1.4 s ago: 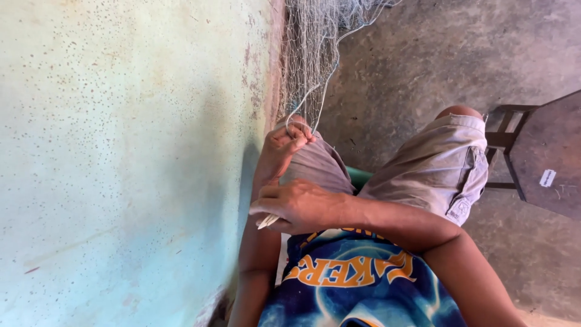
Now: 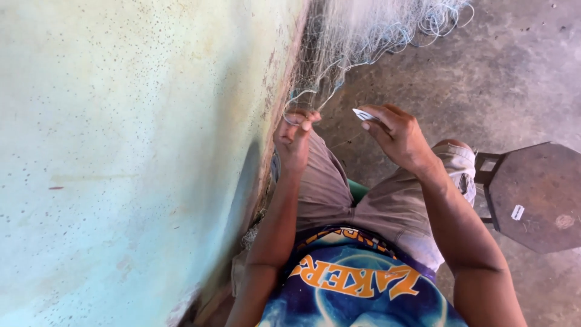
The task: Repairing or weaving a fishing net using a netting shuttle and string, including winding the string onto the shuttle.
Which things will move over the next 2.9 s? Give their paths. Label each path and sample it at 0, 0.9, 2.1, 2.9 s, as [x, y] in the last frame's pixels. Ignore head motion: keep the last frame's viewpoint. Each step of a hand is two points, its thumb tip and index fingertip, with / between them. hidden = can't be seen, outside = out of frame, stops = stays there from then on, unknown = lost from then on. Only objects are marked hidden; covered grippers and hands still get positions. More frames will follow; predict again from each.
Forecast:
white netting shuttle: [365, 115] [342, 116] [329, 120] [315, 141]
fishing net with pale blue edge cord: [345, 38] [336, 44] [335, 49] [340, 47]
right hand: [366, 125]/[361, 109] [347, 120]/[339, 110] [333, 119]/[325, 114] [323, 141]/[322, 134]

